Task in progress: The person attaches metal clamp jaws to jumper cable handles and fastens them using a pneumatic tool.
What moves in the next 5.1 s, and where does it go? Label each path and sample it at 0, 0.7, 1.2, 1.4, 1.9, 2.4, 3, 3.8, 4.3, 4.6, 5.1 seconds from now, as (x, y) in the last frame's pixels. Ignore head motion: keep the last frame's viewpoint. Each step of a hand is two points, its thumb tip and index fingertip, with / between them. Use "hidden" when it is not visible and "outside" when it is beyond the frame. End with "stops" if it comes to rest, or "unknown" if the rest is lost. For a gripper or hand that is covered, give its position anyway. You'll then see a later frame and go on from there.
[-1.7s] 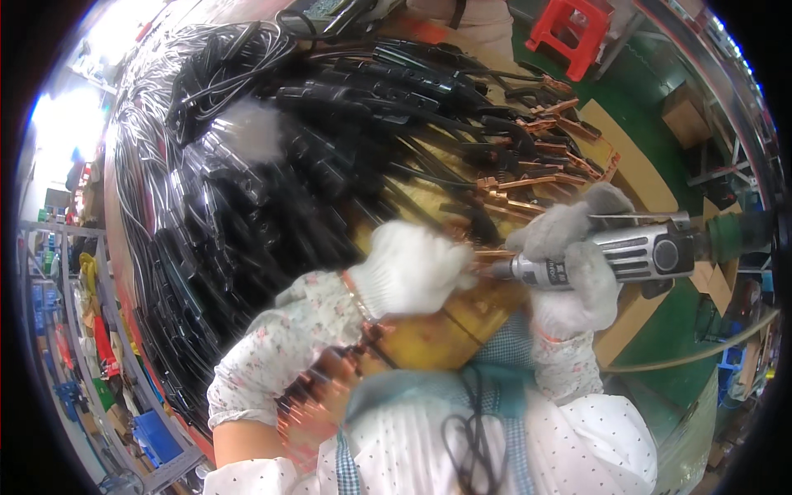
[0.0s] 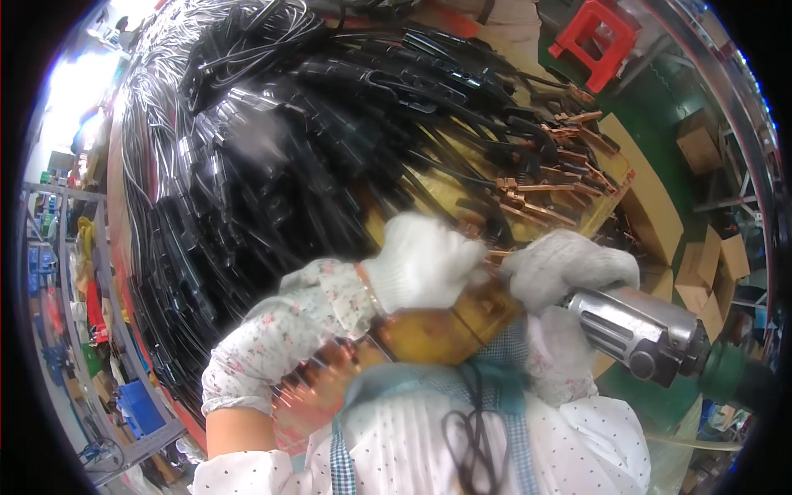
silver pneumatic screwdriver with air hose: (625, 325) (644, 273) (606, 285) (608, 271) stops
copper clamp with black cable: (495, 259) (522, 255) (525, 238) (528, 237) (509, 255) stops
copper clamp jaw: hidden hidden hidden hidden hidden hidden (644, 273) (493, 292) (447, 269) (446, 271) (435, 271)
black cable with handle sleeve: hidden hidden hidden hidden hidden hidden hidden (362, 183) (357, 193) (354, 197) (348, 200)
left hand: (465, 274)/(461, 262) (467, 244)/(495, 222) (488, 239)/(514, 213) (489, 237)/(516, 212) (487, 347)/(517, 338) (392, 283)/(390, 270) (416, 283)/(367, 270) (395, 251)/(402, 243) (417, 262)/(437, 250) (417, 267)/(429, 257) (413, 270)/(408, 269)
right hand: (535, 321)/(575, 267) (632, 269)/(650, 258) (594, 268)/(595, 283) (567, 279)/(579, 280) (563, 291)/(563, 282) (560, 293)/(573, 287) (622, 267)/(618, 249) (482, 305)/(490, 277) (440, 286)/(449, 259) (438, 282)/(447, 259) (431, 285)/(438, 257)

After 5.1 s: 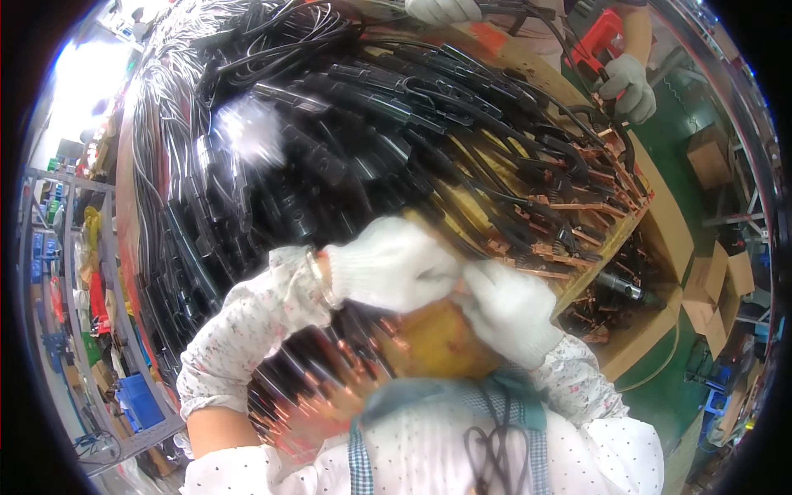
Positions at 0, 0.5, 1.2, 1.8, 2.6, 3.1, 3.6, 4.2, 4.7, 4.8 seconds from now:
silver pneumatic screwdriver with air hose: (621, 287) (621, 287) (621, 285) (678, 302) (624, 284) (605, 252) (597, 227) (655, 261) (637, 315) (622, 307)
copper clamp jaw: (462, 287) (451, 282) (473, 285) (493, 272) (491, 275) (523, 258) (530, 248) (492, 277) (506, 268) (509, 266)
left hand: (442, 286)/(435, 284) (415, 281)/(411, 275) (434, 289)/(446, 257) (445, 271)/(464, 248) (446, 273)/(446, 264) (469, 272)/(467, 267) (470, 269)/(464, 261) (450, 262)/(442, 264) (446, 163)/(447, 157) (474, 184)/(471, 168)
right hand: (456, 300)/(465, 273) (449, 296)/(462, 277) (613, 280)/(607, 280) (695, 284)/(686, 275) (589, 280)/(611, 211) (596, 255)/(580, 200) (585, 238)/(578, 194) (559, 257)/(556, 245) (631, 293)/(619, 292) (616, 285)/(602, 286)

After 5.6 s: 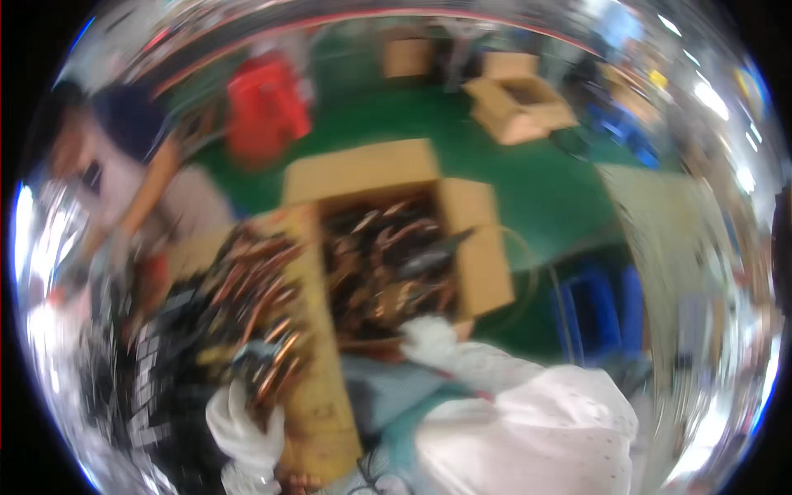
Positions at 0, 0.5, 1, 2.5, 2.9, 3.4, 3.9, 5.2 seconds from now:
copper clamp jaw: (275, 377) (279, 395) stops
black cable with handle sleeve: hidden hidden (266, 427) (265, 455) outside (265, 471) (212, 430) (219, 441)
left hand: (267, 407)/(239, 384) outside (269, 445)/(256, 435) (283, 473)/(262, 468) outside outside/(231, 494) (271, 444)/(263, 441) (282, 440)/(282, 423)
right hand: (405, 344)/(405, 329) (300, 439)/(281, 432) (275, 435)/(246, 414) (244, 459)/(256, 456) outside (309, 469)/(313, 461) (310, 414)/(304, 401) (436, 261)/(412, 272)

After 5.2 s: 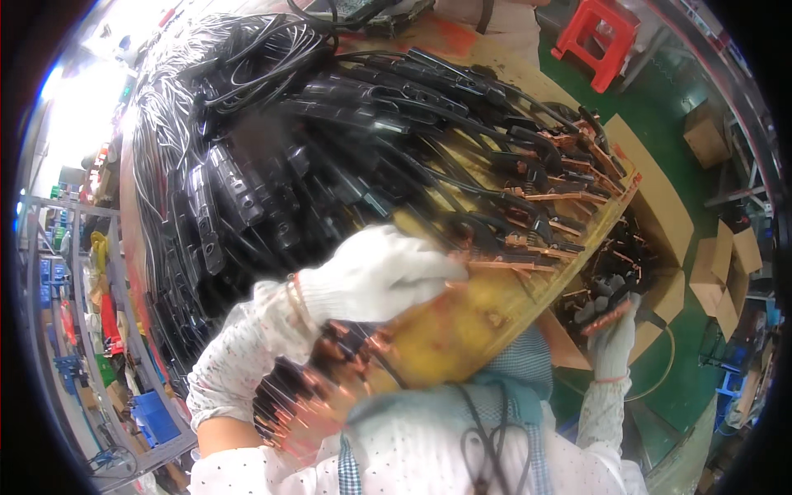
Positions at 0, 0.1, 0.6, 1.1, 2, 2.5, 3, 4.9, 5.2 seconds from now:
copper clamp jaw: (606, 318) (606, 334) (470, 296) (462, 300) (449, 290) (441, 292) (465, 293) (487, 273) (486, 271)
black cable with handle sleeve: (353, 220) (353, 221) (352, 235) (356, 239) (345, 231) (344, 233) (352, 225) (359, 237) (369, 228)
left hand: (426, 289)/(448, 279) (428, 292)/(446, 282) (437, 295)/(449, 284) (433, 300)/(441, 289) (409, 294)/(409, 292) (428, 295)/(412, 288) (431, 297)/(438, 278) (449, 289)/(436, 275) (456, 291)/(438, 274)
right hand: (633, 302)/(613, 286) (635, 304)/(611, 282) (475, 314)/(475, 283) (468, 313)/(468, 283) (448, 301)/(454, 278) (442, 303)/(446, 282) (599, 302)/(600, 298) (609, 278)/(608, 215) (579, 309)/(598, 233)

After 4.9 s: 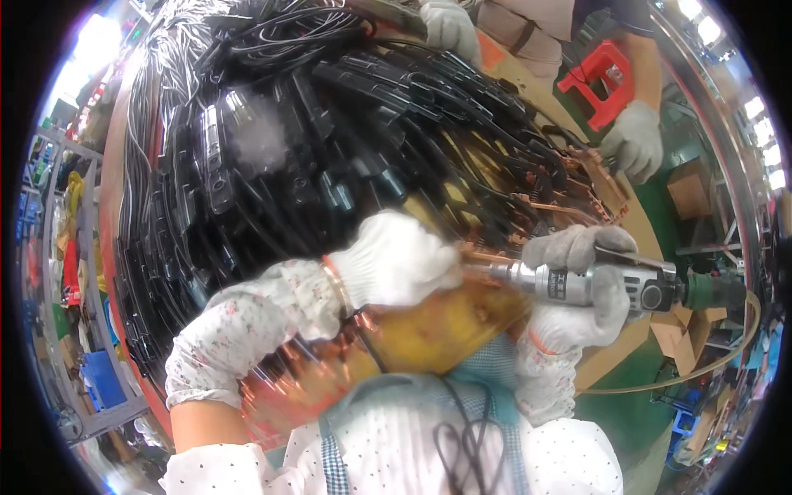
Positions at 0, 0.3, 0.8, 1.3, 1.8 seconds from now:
silver pneumatic screwdriver with air hose: (606, 286) (606, 290) (603, 269) (600, 271) (584, 308)
copper clamp jaw: (480, 267) (479, 265) (459, 256) (462, 253) (458, 262)
right hand: (610, 272)/(611, 221) (589, 292)/(606, 231) (532, 282)/(542, 234) (524, 259)/(540, 221) (507, 295)/(505, 290)

